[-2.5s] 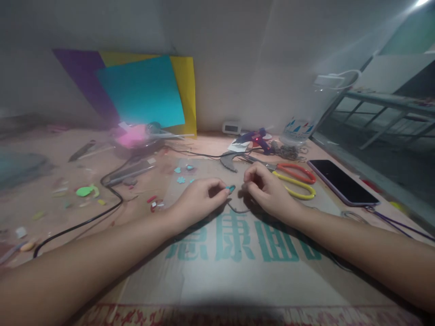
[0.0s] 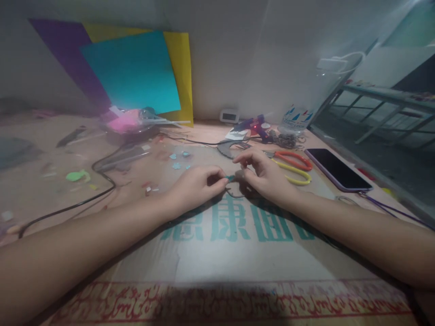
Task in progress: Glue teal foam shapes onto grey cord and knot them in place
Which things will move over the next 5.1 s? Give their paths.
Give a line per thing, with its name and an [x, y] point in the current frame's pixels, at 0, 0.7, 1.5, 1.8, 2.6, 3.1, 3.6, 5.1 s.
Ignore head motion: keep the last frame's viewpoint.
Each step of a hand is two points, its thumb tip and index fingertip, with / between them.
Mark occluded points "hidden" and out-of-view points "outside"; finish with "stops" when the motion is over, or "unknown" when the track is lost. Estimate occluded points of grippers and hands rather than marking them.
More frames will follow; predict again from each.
right hand: [246, 171]/[236, 163] [248, 172]/[246, 171] [230, 177]/[231, 180] [231, 174]/[233, 182] [233, 175]/[232, 177] [235, 169]/[234, 173] [235, 169]/[233, 175] [241, 159]/[242, 164]

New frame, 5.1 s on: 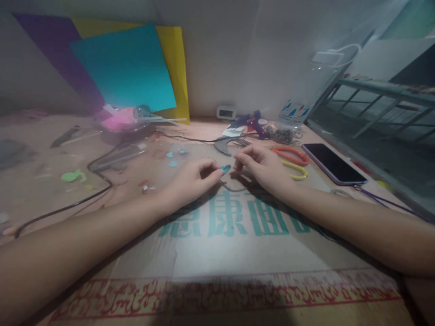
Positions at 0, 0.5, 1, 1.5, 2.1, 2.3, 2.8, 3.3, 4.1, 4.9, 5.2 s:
left hand: [225, 172]/[219, 181] [225, 172]/[220, 181] [224, 173]/[218, 182] [224, 171]/[218, 180] [223, 171]/[219, 180] [224, 170]/[220, 180] [225, 170]/[220, 180] [224, 172]/[220, 178] [223, 171]/[220, 179] [223, 173]/[221, 178] [219, 163]/[219, 168]
right hand: [237, 155]/[238, 160] [240, 162]/[238, 156] [243, 164]/[243, 160] [238, 156]/[233, 169] [231, 165]/[228, 171] [229, 169]/[226, 174] [229, 167]/[229, 172] stops

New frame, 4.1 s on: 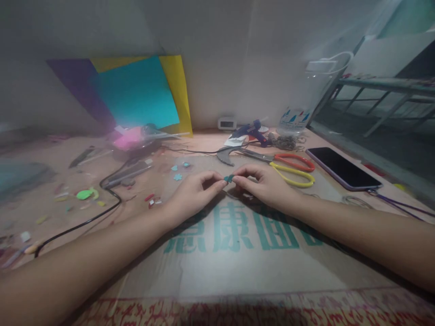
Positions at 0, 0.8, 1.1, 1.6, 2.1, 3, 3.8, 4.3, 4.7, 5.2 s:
small teal foam shape: [229, 178] [229, 179] [229, 180] [229, 184] [230, 179] [228, 183] [228, 181] [223, 174] stops
left hand: [226, 183]/[224, 190] [226, 185]/[224, 190] [221, 175]/[222, 179] [220, 177]/[223, 175] [223, 177]/[222, 177] [225, 183]/[222, 188] [224, 183]/[223, 190] [220, 177]/[217, 182] stops
right hand: [232, 178]/[232, 182] [231, 179]/[231, 183] [231, 179]/[233, 184] [231, 182]/[234, 188] [233, 177]/[234, 182] [230, 184]/[231, 187] [233, 182]/[226, 174] [233, 202]/[238, 200] [257, 217]/[271, 215] [261, 137]/[261, 132]

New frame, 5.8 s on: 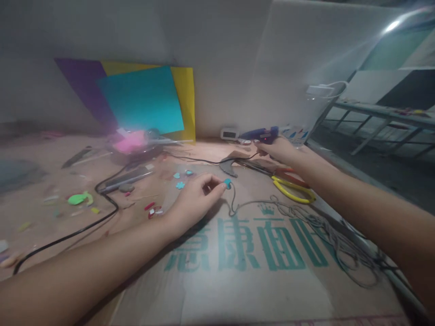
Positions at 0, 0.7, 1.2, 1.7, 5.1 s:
dark blue hot glue gun: [262, 135] [283, 160] [244, 140] hidden [276, 187]
right hand: [255, 145]/[257, 150] [264, 165]/[263, 173] [239, 149]/[239, 152] unknown

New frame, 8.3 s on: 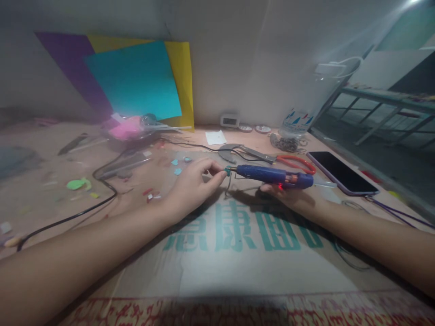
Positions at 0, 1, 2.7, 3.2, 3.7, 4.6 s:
grey cord: [228, 194] [228, 197] [228, 197] [227, 196] [231, 188] [235, 184]
dark blue hot glue gun: hidden [297, 141] [233, 128] stops

